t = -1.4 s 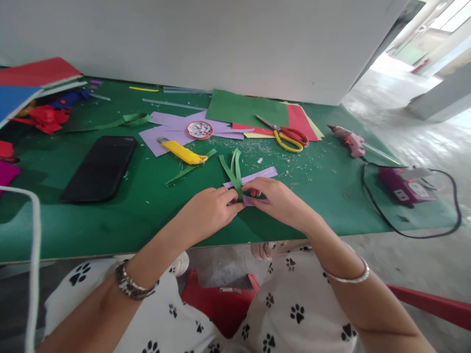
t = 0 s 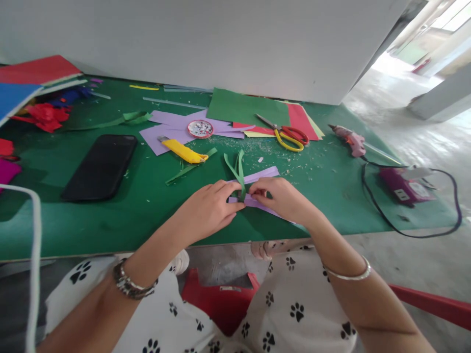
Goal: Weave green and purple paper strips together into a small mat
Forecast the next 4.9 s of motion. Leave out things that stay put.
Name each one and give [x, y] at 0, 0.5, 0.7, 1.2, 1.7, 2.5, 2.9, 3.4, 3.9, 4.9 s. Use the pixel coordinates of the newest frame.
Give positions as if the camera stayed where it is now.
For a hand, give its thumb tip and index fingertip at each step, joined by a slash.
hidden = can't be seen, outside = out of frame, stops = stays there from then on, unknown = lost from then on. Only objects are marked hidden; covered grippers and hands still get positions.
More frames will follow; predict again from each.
folded purple paper strip: [259, 204] [261, 204] [263, 204] [261, 195] [258, 199] [261, 202] [260, 202] [264, 202] [266, 202] [268, 196]
left hand: [233, 210]/[242, 207] [231, 212]/[242, 206] [231, 212]/[242, 207] [232, 208]/[242, 204] [231, 203]/[231, 206] stops
right hand: [255, 196]/[248, 200] [255, 201]/[249, 198] [265, 218]/[249, 197] [268, 197]/[257, 195] [260, 196]/[261, 203] [265, 194]/[253, 191] [265, 209]/[259, 202] [270, 202]/[268, 212] [268, 204]/[263, 204] [275, 178]/[272, 186]

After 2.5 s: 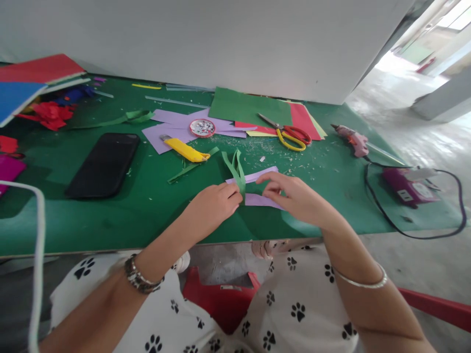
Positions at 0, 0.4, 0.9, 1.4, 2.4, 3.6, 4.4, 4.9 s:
left hand: [235, 202]/[235, 205] [233, 202]/[234, 205] [234, 202]/[234, 206] [233, 202]/[233, 206] [235, 202]/[234, 203] [234, 204]/[238, 195] [236, 206]/[235, 197] [238, 204]/[236, 199]
right hand: [267, 193]/[255, 190] [266, 208]/[260, 201] [271, 201]/[270, 211] [269, 203]/[264, 203] [277, 177]/[273, 185] [252, 197]/[251, 201] [272, 185]/[255, 178] [258, 196]/[253, 196]

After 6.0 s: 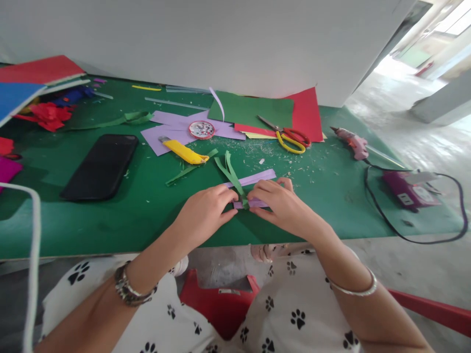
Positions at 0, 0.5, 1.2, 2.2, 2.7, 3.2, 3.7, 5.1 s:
folded purple paper strip: [258, 204] [258, 203] [259, 200] [261, 199] [264, 199] [265, 199] [264, 200] [268, 199]
left hand: [231, 210]/[234, 205] [230, 210]/[231, 205] [235, 214]/[241, 212] [231, 209]/[232, 209] [235, 211]/[237, 207] [242, 219]/[245, 210] stops
right hand: [252, 205]/[249, 205] [253, 205]/[251, 203] [254, 206]/[251, 203] [251, 197]/[249, 200] [263, 192]/[255, 192] [268, 197]/[261, 195] [268, 193]/[268, 202] [267, 201]/[265, 201]

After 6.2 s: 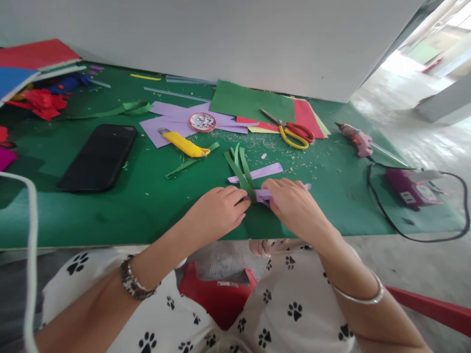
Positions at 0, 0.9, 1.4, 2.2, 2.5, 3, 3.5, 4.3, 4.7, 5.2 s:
left hand: [242, 212]/[247, 206] [243, 211]/[248, 205] [243, 211]/[248, 205] [243, 213]/[248, 205] [243, 212]/[248, 206] [242, 212]/[248, 205] [242, 212]/[248, 205] [244, 204]/[235, 195] [244, 202]/[238, 194] [245, 202]/[241, 196]
right hand: [275, 197]/[265, 198] [268, 197]/[263, 194] [274, 192]/[264, 194] [283, 194]/[274, 201] [270, 193]/[269, 200] [272, 192]/[260, 191] [275, 189]/[258, 191] [264, 193]/[261, 193] stops

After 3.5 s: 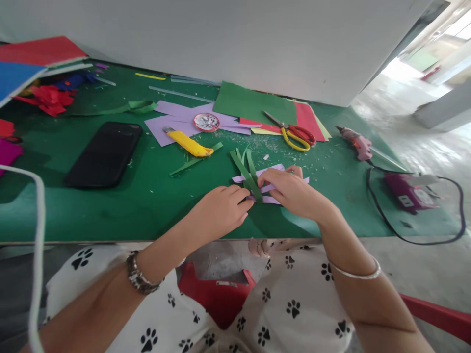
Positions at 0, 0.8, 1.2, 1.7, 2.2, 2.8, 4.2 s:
green paper strips: [249, 176] [251, 176] [250, 176] [251, 177] [252, 176] [252, 176] [247, 167]
left hand: [244, 212]/[250, 204] [246, 204]/[238, 195] [246, 201]/[240, 193] [247, 202]/[243, 196] [246, 203]/[243, 198] [250, 204]/[246, 198] [256, 201]/[260, 182]
right hand: [276, 189]/[260, 191] [266, 194]/[263, 193] [265, 195]/[259, 194] [267, 196]/[260, 194] [267, 196]/[263, 197] [269, 195]/[261, 193] [270, 189]/[274, 193]

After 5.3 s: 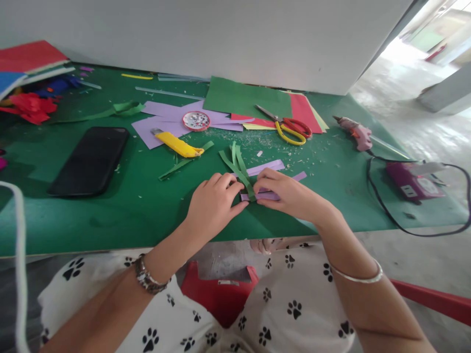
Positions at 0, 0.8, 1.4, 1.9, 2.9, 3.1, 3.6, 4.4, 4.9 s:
left hand: [242, 200]/[241, 189] [243, 200]/[243, 197] [243, 200]/[240, 200] [243, 203]/[241, 199] [243, 201]/[243, 195] [243, 201]/[244, 195] [242, 199]/[239, 191] [242, 200]/[243, 194] [238, 201]/[240, 203]
right hand: [257, 198]/[255, 199] [261, 195]/[260, 201] [266, 196]/[261, 194] [267, 192]/[262, 195] [262, 190]/[259, 192] [263, 190]/[259, 193] [263, 191]/[259, 193] [264, 189]/[257, 184] [262, 189]/[259, 185]

